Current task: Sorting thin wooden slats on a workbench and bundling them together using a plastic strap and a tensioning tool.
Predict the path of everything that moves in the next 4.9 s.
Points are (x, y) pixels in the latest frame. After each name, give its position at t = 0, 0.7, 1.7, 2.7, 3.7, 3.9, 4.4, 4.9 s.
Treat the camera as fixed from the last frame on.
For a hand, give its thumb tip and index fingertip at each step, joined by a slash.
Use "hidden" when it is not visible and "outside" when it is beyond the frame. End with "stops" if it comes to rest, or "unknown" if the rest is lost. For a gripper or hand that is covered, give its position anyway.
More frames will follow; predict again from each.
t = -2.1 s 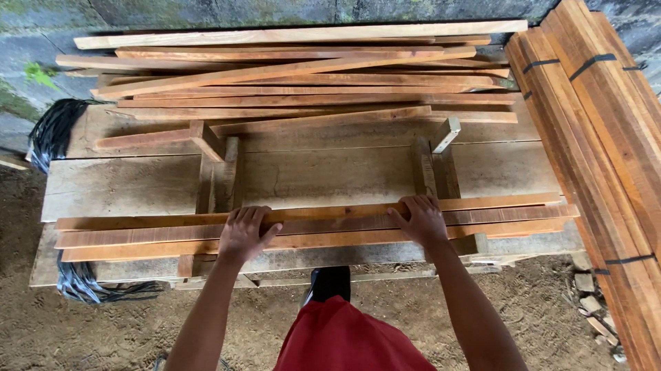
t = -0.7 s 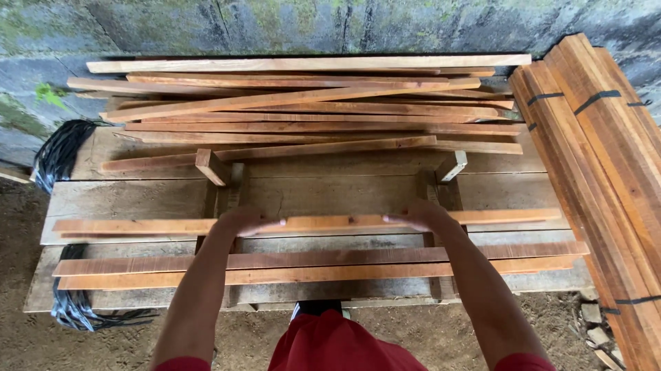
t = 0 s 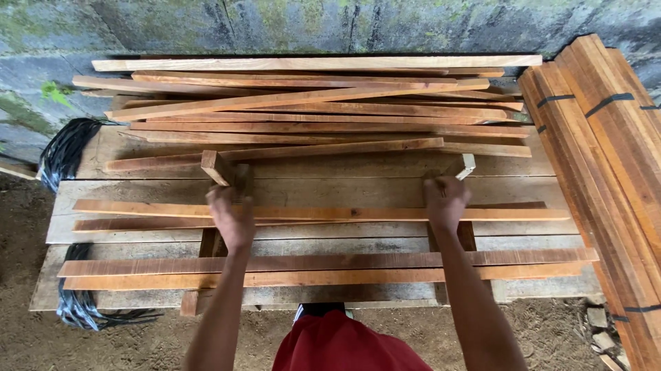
orange wooden slat with dark knot: (324, 213) (327, 210) (320, 186) stops
dark reddish-brown wooden slat: (328, 262) (328, 262) (328, 262) (328, 262) (331, 257) (325, 255) (328, 230) (334, 225)
left hand: (253, 197)/(235, 187) (231, 209)/(206, 218) (232, 191)/(202, 193) (238, 205)/(224, 180) (284, 263)/(269, 263) (285, 261)/(271, 259) (288, 235)/(271, 229) (256, 216)/(231, 204)
right hand: (426, 182)/(435, 181) (441, 206)/(451, 214) (449, 198)/(477, 190) (437, 195)/(465, 182) (398, 254)/(417, 263) (394, 253)/(412, 259) (383, 227)/(408, 235) (419, 213)/(446, 202)

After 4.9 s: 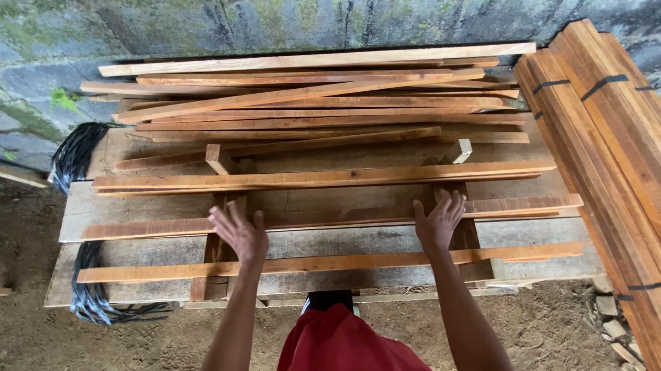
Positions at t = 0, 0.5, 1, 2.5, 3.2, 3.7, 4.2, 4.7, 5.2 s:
dark reddish-brown wooden slat: (334, 216) (331, 215) (329, 196) (331, 190) (327, 189) stops
left hand: (257, 210)/(232, 199) (238, 218)/(234, 224) (240, 200)/(240, 200) (238, 210)/(248, 178) (253, 206)/(248, 178) (257, 204)/(255, 169) (265, 198)/(259, 170) (295, 231)/(278, 206) (281, 267)/(280, 251)
right hand: (418, 202)/(444, 190) (429, 203)/(437, 208) (422, 184)/(436, 189) (405, 204)/(402, 166) (395, 197)/(403, 169) (394, 197)/(403, 169) (392, 191)/(400, 160) (403, 219)/(410, 196) (400, 266)/(400, 252)

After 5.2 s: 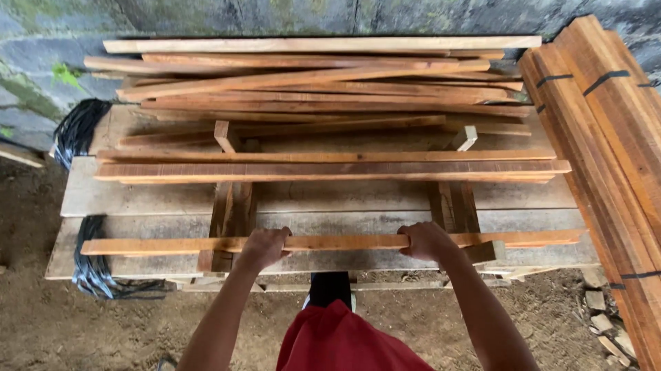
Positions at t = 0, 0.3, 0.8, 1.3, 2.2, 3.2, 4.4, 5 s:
light orange wooden slat: (332, 242) (328, 245) (331, 211) (329, 209) (329, 177) (331, 179) (331, 178) (346, 179)
left hand: (284, 252)/(283, 237) (285, 253)/(282, 241) (285, 224)/(284, 208) (277, 222)/(268, 215) (272, 186)/(273, 182) (270, 198)/(265, 151) (272, 198)/(270, 151) (309, 194)/(303, 151)
right hand: (401, 252)/(401, 239) (401, 251)/(403, 242) (396, 221)/(395, 209) (403, 221)/(405, 204) (403, 186)/(403, 182) (395, 196)/(401, 150) (400, 197)/(404, 151) (406, 194)/(404, 150)

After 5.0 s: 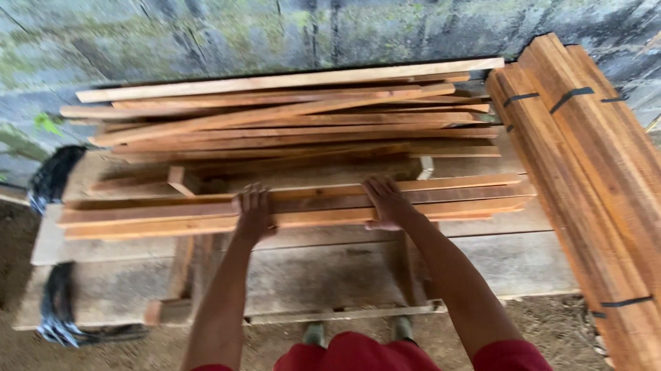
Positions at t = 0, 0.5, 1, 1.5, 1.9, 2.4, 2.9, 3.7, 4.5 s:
orange wooden slat with dark knot: (299, 193) (288, 190) (292, 192) (293, 190) (286, 190) (282, 191) (297, 194) (290, 196) (297, 192)
dark reddish-brown wooden slat: (303, 205) (290, 201) (296, 203) (296, 202) (290, 203) (286, 204) (301, 206) (295, 207) (305, 204)
light orange wooden slat: (303, 218) (289, 215) (294, 216) (294, 215) (289, 216) (285, 217) (301, 219) (295, 221) (305, 219)
left hand: (274, 230)/(266, 188) (387, 221)/(384, 180) (377, 223)/(385, 183) (378, 221)/(385, 183) (379, 221)/(384, 183) (379, 221)/(381, 180) (253, 237)/(247, 191) (250, 235)/(245, 195) (238, 236)/(240, 196)
right hand: (367, 230)/(363, 185) (428, 223)/(420, 180) (462, 219)/(455, 175) (453, 218)/(444, 175) (451, 216)/(442, 177) (382, 228)/(383, 183) (380, 229)/(383, 185) (365, 231)/(367, 187) (241, 235)/(245, 190)

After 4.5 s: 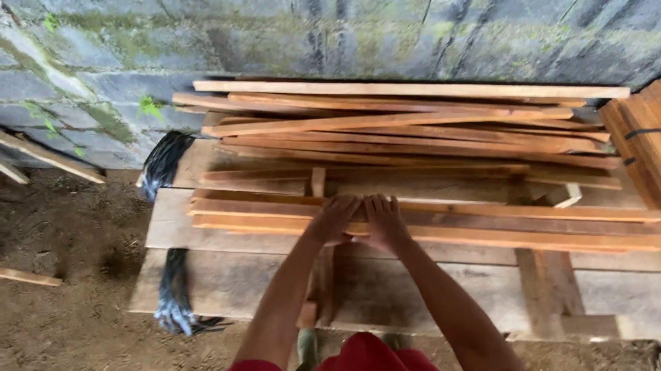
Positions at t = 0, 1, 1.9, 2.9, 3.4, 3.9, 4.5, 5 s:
left hand: (349, 241)/(360, 202) (282, 236)/(284, 198) (225, 203)/(207, 207) (222, 202)/(221, 212) (224, 205)/(213, 212) (194, 218)/(188, 210) (212, 228)/(200, 210) (239, 226)/(230, 221)
right hand: (356, 241)/(366, 197) (343, 240)/(356, 198) (345, 220)/(346, 206) (344, 220)/(346, 206) (342, 222)/(343, 208) (331, 236)/(329, 220) (330, 231)/(325, 221) (323, 230)/(318, 223)

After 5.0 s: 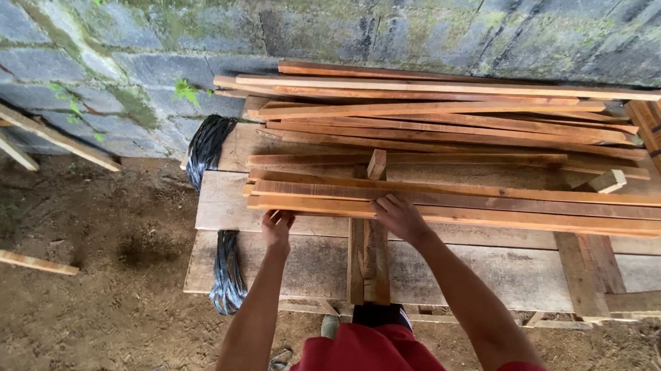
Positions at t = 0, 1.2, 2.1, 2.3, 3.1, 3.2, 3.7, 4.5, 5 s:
dark reddish-brown wooden slat: (484, 203) (484, 203) (484, 203) (484, 203) (486, 204) (485, 203) (496, 202) (502, 201) (508, 202)
light orange wooden slat: (480, 217) (494, 217) stops
left hand: (286, 211)/(276, 206) (278, 225)/(261, 200) (282, 224)/(266, 197) (281, 225)/(262, 196) (259, 216)/(239, 195) (259, 214)/(241, 191) (256, 199)/(256, 187) (253, 202)/(245, 181) (252, 196)/(253, 182)
right hand: (377, 213)/(373, 205) (390, 214)/(385, 204) (380, 216)/(379, 205) (378, 214)/(375, 203) (375, 203)/(373, 185) (374, 204)/(373, 181) (396, 200)/(397, 187) (402, 199)/(403, 186) (410, 201)/(410, 186)

